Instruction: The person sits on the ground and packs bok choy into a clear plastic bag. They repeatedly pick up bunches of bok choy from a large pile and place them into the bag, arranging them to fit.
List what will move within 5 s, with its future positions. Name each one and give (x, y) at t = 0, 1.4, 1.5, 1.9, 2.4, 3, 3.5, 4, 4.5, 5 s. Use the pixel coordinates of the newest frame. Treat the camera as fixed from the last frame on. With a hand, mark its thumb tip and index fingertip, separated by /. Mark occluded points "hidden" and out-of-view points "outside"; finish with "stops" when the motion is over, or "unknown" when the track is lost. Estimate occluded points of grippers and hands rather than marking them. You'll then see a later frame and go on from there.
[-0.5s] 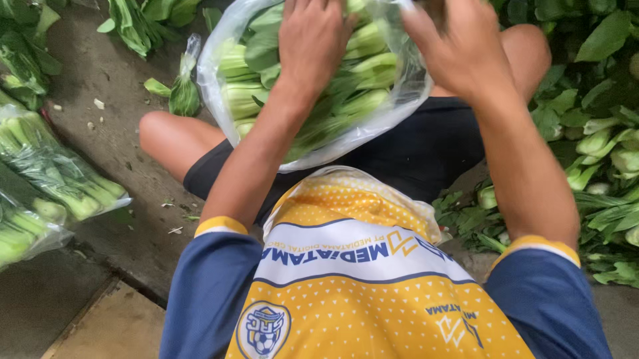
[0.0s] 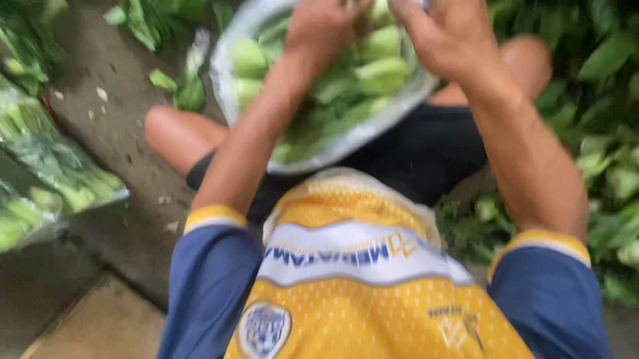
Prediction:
clear plastic bag of bok choy: (321, 82) (302, 82) (303, 74) stops
small bok choy head: hidden (464, 42) (469, 28) (437, 130) (417, 120) (385, 142) (375, 147) (388, 112) (351, 119) (317, 119)
white-based bok choy head: hidden hidden hidden hidden (540, 44) (416, 146) (409, 154) (434, 104) (386, 114) (350, 113)
pale green bok choy head: hidden hidden hidden hidden hidden hidden hidden (609, 117) (434, 133) (384, 133)
left hand: (366, 25)/outside (197, 118)/(186, 110) (248, 133)/(237, 131) (449, 147)/(447, 110) (448, 134)/(436, 82) (411, 165)/(419, 132) (406, 182)/(409, 140) (437, 142)/(429, 90) (388, 155)/(395, 122) (359, 151)/(360, 120)
right hand: (402, 11)/(407, 3) (458, 22)/(495, 4) (451, 28)/(489, 12) (493, 50)/(491, 39) (500, 58)/(514, 28) (505, 94)/(521, 61) (536, 58)/(597, 24) (625, 102)/outside (466, 143)/(488, 117) unknown

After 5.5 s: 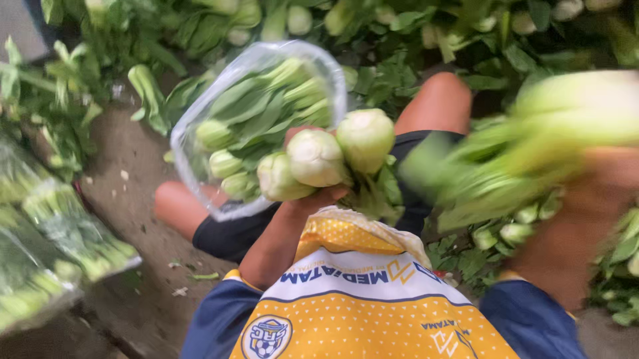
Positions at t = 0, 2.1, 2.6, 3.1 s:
clear plastic bag of bok choy: (255, 122) (261, 112) (258, 117) (235, 122)
large bok choy head: (539, 135) (229, 120) (222, 114) (219, 112)
right hand: (551, 104)/(595, 33) (218, 118)/(211, 100) (214, 133)/(217, 115) (241, 177)/(223, 170)

